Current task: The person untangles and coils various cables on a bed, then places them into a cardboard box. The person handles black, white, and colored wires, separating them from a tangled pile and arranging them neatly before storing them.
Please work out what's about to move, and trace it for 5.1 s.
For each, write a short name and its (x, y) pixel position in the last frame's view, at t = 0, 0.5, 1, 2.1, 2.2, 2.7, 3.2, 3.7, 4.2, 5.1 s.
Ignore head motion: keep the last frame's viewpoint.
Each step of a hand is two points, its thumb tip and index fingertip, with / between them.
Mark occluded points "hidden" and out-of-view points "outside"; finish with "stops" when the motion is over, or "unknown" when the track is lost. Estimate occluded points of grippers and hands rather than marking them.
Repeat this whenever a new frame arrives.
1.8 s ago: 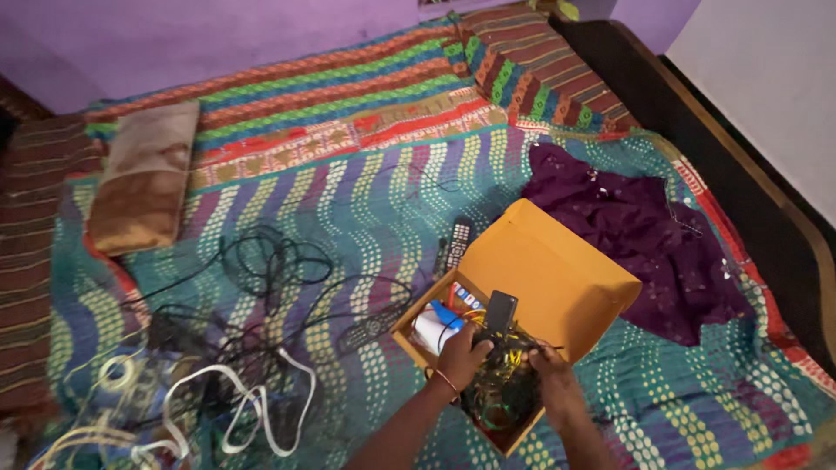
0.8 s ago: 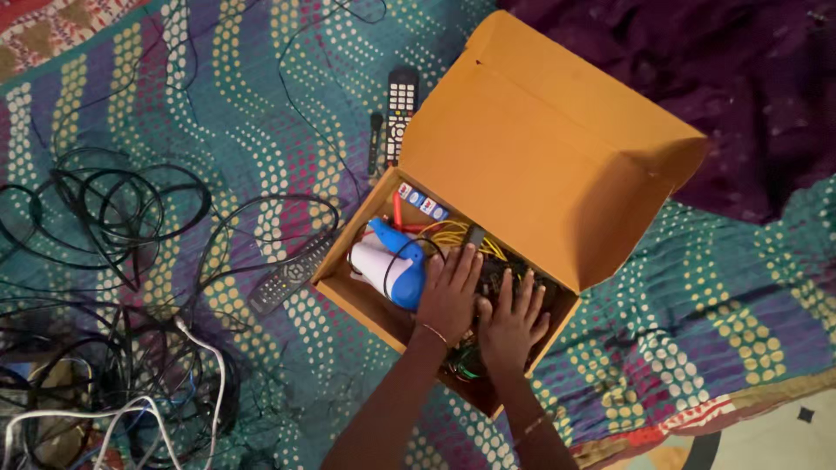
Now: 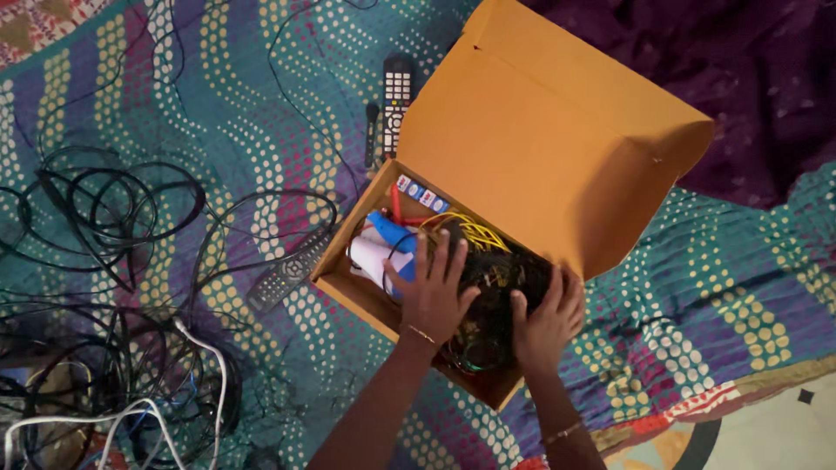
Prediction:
left hand: (477, 289)/(461, 242) (478, 292)/(470, 245) (444, 313)/(416, 268) outside outside outside outside outside outside outside
right hand: (514, 291)/(559, 265) (481, 290)/(526, 261) (481, 290)/(528, 265) outside outside outside outside outside unknown

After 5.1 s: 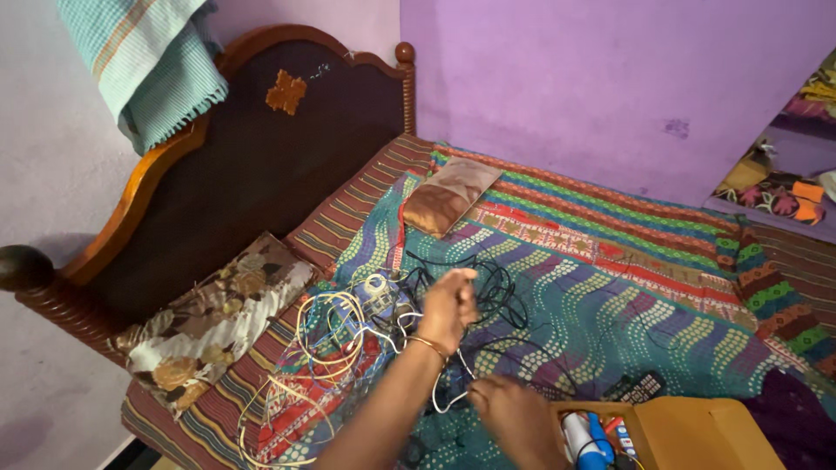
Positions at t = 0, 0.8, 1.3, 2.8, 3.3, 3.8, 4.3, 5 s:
thin black cable: (470, 320) (496, 375) (432, 411) (525, 308) (520, 304) (486, 273) (497, 318) (478, 272)
left hand: (462, 276)/(470, 277) (481, 360)/(483, 368) (423, 386)/(428, 396) (523, 300)/(517, 305) (508, 285)/(507, 301) (475, 223)/(479, 229) (515, 307)/(514, 318) (474, 234)/(483, 245)
right hand: (471, 394)/(475, 394) (521, 399)/(522, 399) (464, 436)/(463, 424) (551, 316)/(552, 330) (558, 319)/(554, 313) (484, 388)/(490, 390) (478, 323)/(493, 328) (496, 378)/(495, 380)

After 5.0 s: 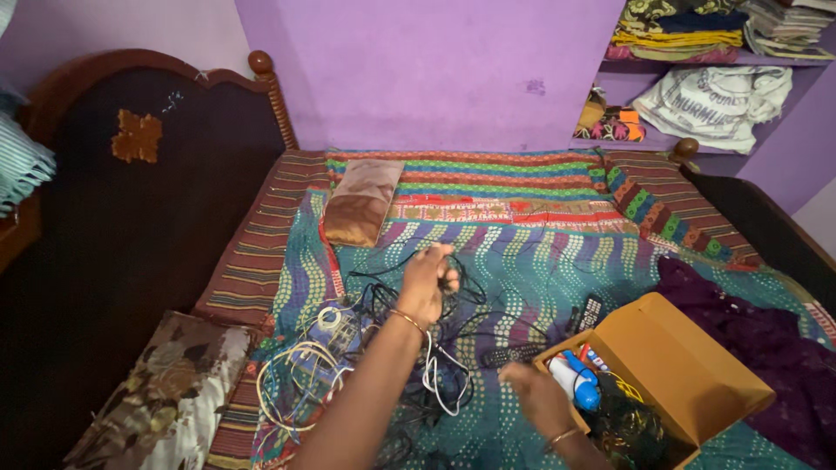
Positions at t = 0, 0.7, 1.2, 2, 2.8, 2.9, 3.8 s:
thin black cable: (451, 281) (589, 357) (637, 410) (629, 432) hidden hidden hidden
small bundle of thin black wire: hidden hidden hidden (446, 448) (446, 448) (446, 448) (429, 456)
left hand: (437, 244)/(449, 251) (585, 335)/(597, 359) (639, 385)/(635, 391) (621, 420)/(623, 393) (616, 430)/(619, 404) (608, 425)/(616, 401) (418, 453)/(417, 446)
right hand: (508, 377)/(502, 379) (608, 351)/(611, 352) (654, 416)/(641, 413) (650, 436)/(670, 431) (610, 433)/(641, 429) (615, 428)/(648, 424) (437, 468)/(437, 463)

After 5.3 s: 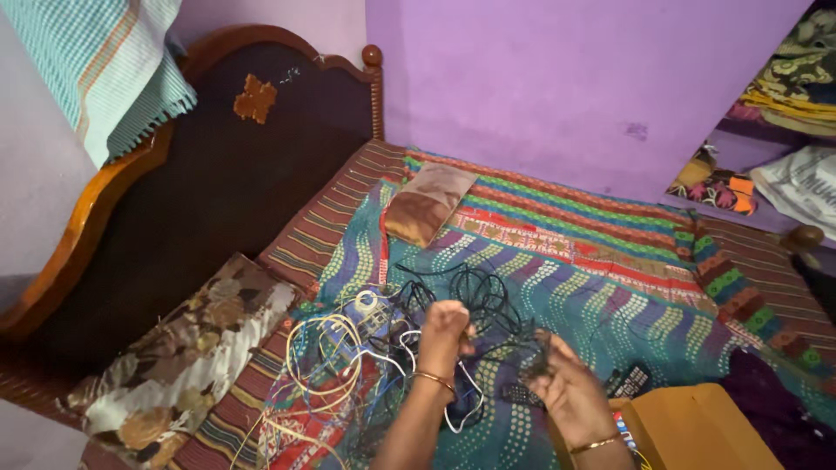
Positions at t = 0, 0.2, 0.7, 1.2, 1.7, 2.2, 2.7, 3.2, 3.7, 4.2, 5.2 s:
small bundle of thin black wire: (529, 350) (526, 346) (535, 355) (511, 351) (528, 358) (545, 370) (575, 379) (550, 374) (527, 361) (527, 364) (509, 347)
left hand: (463, 309)/(461, 305) (475, 323)/(467, 312) (458, 314)/(464, 319) (488, 319)/(494, 326) (525, 359)/(513, 346) (532, 363)/(529, 356) (499, 357)/(501, 355) (536, 384)/(533, 379) (513, 350)/(510, 352) (497, 338)/(500, 342) (424, 293)/(428, 298)
right hand: (556, 350)/(542, 335) (551, 355)/(544, 338) (583, 366)/(576, 360) (521, 366)/(524, 352) (540, 352)/(530, 354) (578, 365)/(564, 364) (633, 366)/(599, 326) (582, 366)/(575, 321) (530, 375)/(537, 361) (567, 358)/(561, 359) (606, 354)/(604, 354)

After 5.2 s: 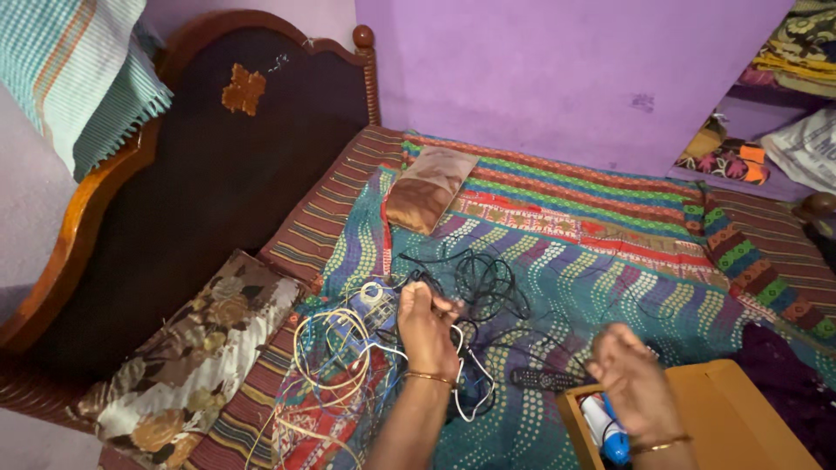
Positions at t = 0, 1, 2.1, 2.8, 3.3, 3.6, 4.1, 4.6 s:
small bundle of thin black wire: (509, 333) (490, 328) (433, 296) (498, 301) (435, 297) (430, 303) (417, 327) (511, 344)
left hand: (421, 283)/(426, 288) (365, 264)/(369, 269) (353, 218)/(362, 215) (505, 290)/(504, 283) (425, 290)/(418, 262) (413, 285)/(410, 269) (365, 304)/(364, 303) (521, 360)/(524, 355)
right hand: (608, 336)/(606, 336) (615, 352)/(629, 338) (530, 369)/(527, 375) (488, 350)/(494, 308) (513, 344)/(502, 350) (523, 348)/(516, 355) (544, 348)/(544, 347) (530, 335)/(529, 332)

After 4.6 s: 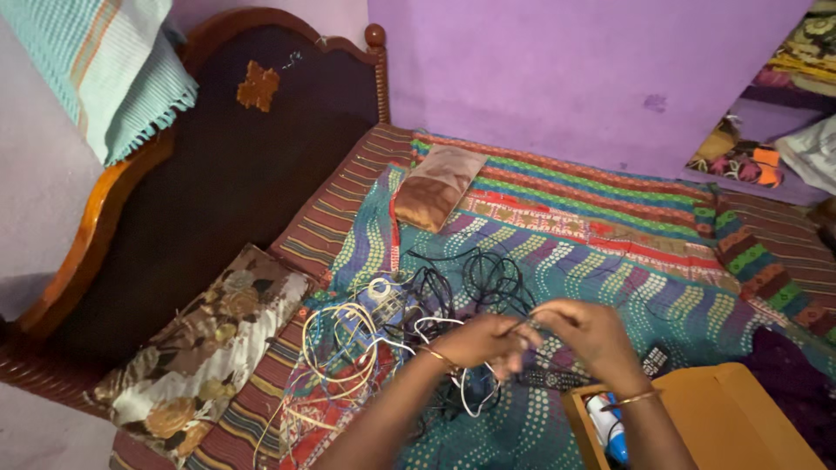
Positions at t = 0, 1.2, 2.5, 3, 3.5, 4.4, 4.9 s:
small bundle of thin black wire: (520, 329) (448, 314) (445, 290) (500, 352) (532, 341) (520, 315) (555, 335)
left hand: (530, 344)/(532, 340) (435, 282)/(444, 286) (423, 249)/(440, 258) (516, 328)/(520, 346) (536, 353)/(536, 351) (520, 304)/(514, 308) (542, 346)/(541, 335)
right hand: (539, 320)/(538, 317) (513, 391)/(515, 386) (518, 394)/(517, 389) (500, 360)/(506, 363) (543, 320)/(531, 329) (538, 339)/(540, 325) (580, 311)/(570, 313)

